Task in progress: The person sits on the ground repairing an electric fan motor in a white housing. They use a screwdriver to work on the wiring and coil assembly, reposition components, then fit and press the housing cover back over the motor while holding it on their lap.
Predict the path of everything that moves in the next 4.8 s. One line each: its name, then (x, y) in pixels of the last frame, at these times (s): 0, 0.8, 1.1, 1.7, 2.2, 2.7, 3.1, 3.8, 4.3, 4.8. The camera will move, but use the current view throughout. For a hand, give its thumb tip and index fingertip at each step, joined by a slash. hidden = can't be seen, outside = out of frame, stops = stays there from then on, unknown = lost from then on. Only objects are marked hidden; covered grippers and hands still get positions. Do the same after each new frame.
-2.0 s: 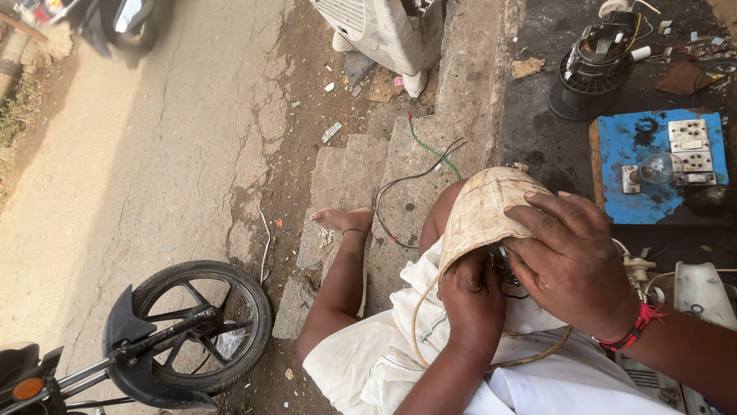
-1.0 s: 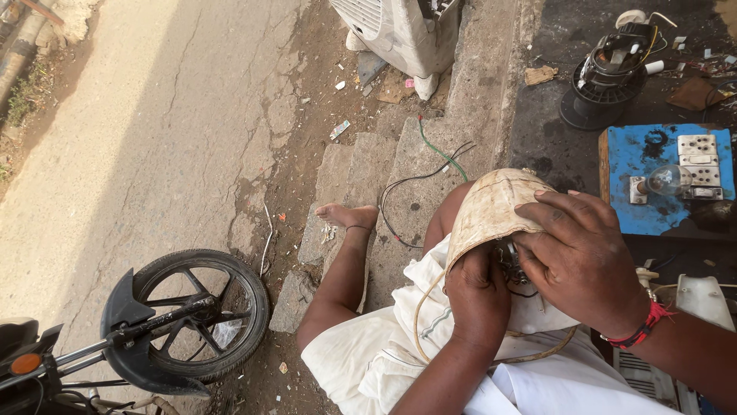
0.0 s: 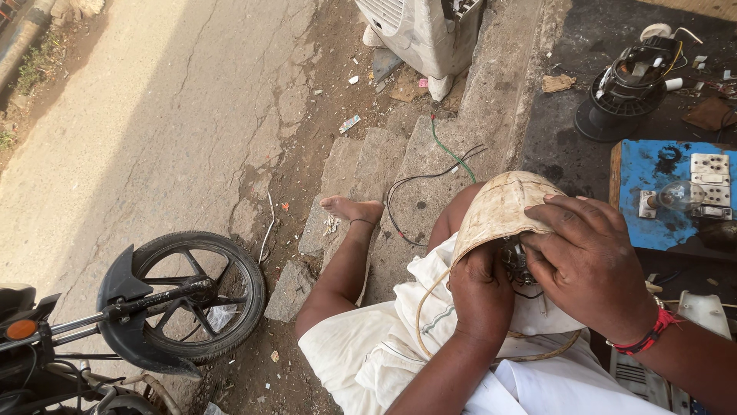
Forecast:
left hand: (495, 254)/(502, 238) (499, 263)/(507, 237) (497, 254)/(501, 238) (500, 251)/(504, 240) (501, 250)/(504, 236) (501, 247)/(505, 233) (501, 246)/(505, 238) (509, 252)/(507, 240) (504, 239)/(506, 227) (493, 218)/(497, 203)
right hand: (527, 252)/(526, 239) (531, 252)/(530, 239) (531, 253)/(529, 240) (533, 253)/(531, 241) (535, 250)/(535, 238) (537, 252)/(537, 238) (539, 250)/(540, 238) (544, 242)/(546, 231) (538, 229)/(537, 217) (529, 212)/(528, 199)

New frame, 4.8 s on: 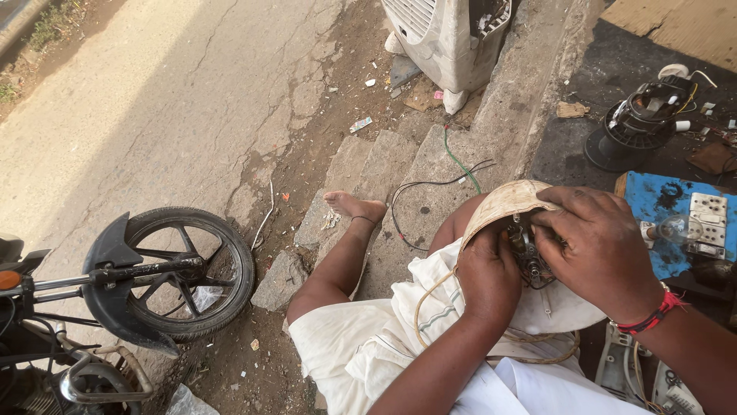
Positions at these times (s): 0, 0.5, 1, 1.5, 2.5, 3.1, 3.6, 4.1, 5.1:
left hand: (502, 233)/(508, 219) (509, 235)/(512, 217) (509, 236)/(511, 216) (509, 235)/(513, 221) (505, 240)/(512, 221) (505, 233)/(507, 220) (495, 234)/(499, 228) (490, 236)/(491, 231) (500, 247)/(505, 227)
right hand: (539, 231)/(540, 219) (540, 231)/(540, 218) (538, 231)/(538, 218) (537, 231)/(537, 218) (536, 230)/(539, 218) (537, 231)/(538, 219) (527, 238)/(528, 226) (522, 242)/(522, 229) (530, 245)/(530, 233)

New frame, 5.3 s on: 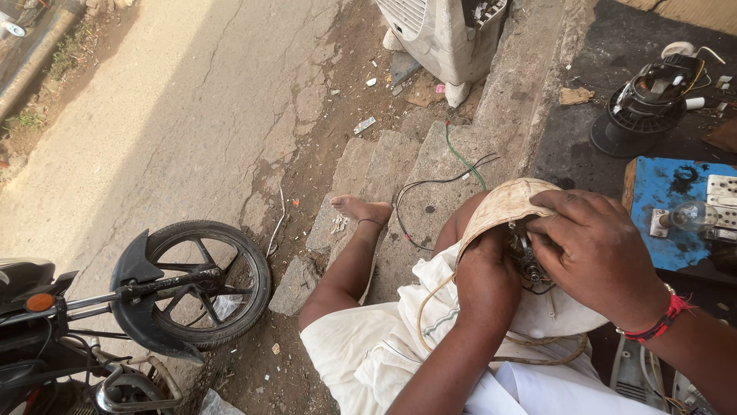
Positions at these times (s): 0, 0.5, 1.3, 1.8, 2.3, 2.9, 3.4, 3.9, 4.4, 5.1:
white plastic motor housing with cord: (532, 250) (532, 251) (533, 249) (533, 251) (532, 251) (532, 251) (539, 249) (545, 247) (549, 247) (561, 248)
left hand: (501, 248)/(509, 224) (502, 244)/(508, 224) (503, 238)/(506, 225) (508, 237)/(510, 226) (516, 236)/(511, 224) (518, 237)/(510, 226) (521, 232)/(515, 219) (533, 231)/(526, 219) (532, 226)/(527, 219) (543, 224)/(542, 209)
right hand: (534, 239)/(533, 228) (533, 240)/(535, 228) (532, 240)/(532, 227) (533, 235)/(533, 221) (534, 234)/(533, 222) (533, 235)/(533, 221) (539, 234)/(538, 219) (550, 241)/(558, 243) (556, 259)/(545, 237) (566, 247)/(551, 218)

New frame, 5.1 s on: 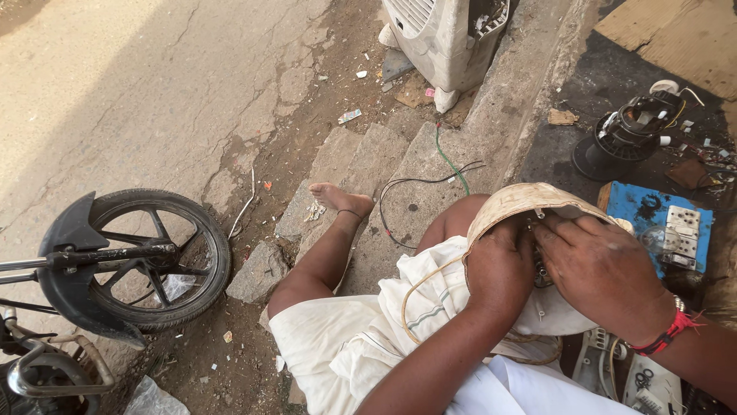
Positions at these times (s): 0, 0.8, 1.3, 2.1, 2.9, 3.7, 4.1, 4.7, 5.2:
left hand: (527, 232)/(527, 218) (529, 233)/(535, 212) (527, 231)/(532, 212) (524, 225)/(524, 208) (523, 225)/(520, 216) (520, 222)/(518, 213) (519, 227)/(516, 219) (514, 222)/(519, 203) (512, 223)/(517, 208)
right hand: (546, 256)/(536, 227) (546, 237)/(546, 225) (549, 235)/(540, 219) (552, 229)/(533, 213) (551, 227)/(527, 210) (547, 223)/(525, 208) (547, 225)/(527, 215) stops

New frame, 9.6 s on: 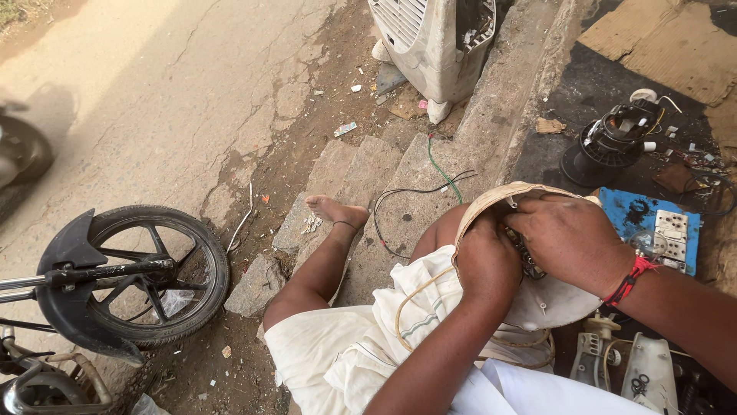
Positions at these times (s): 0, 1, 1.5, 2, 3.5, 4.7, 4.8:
white plastic motor housing with cord: (530, 255) (527, 256) (527, 261) (527, 263) (516, 273) stops
left hand: (500, 226)/(502, 207) (499, 235)/(503, 232) (501, 241)/(506, 227) (500, 243)/(504, 232) (489, 276)/(494, 269) (489, 267)/(491, 268) (489, 266)/(491, 268)
right hand: (528, 233)/(510, 224) (530, 233)/(507, 218) (532, 244)/(513, 226) (532, 249)/(514, 235) (545, 322)/(531, 293) (548, 317)/(534, 292) (548, 316)/(535, 291)

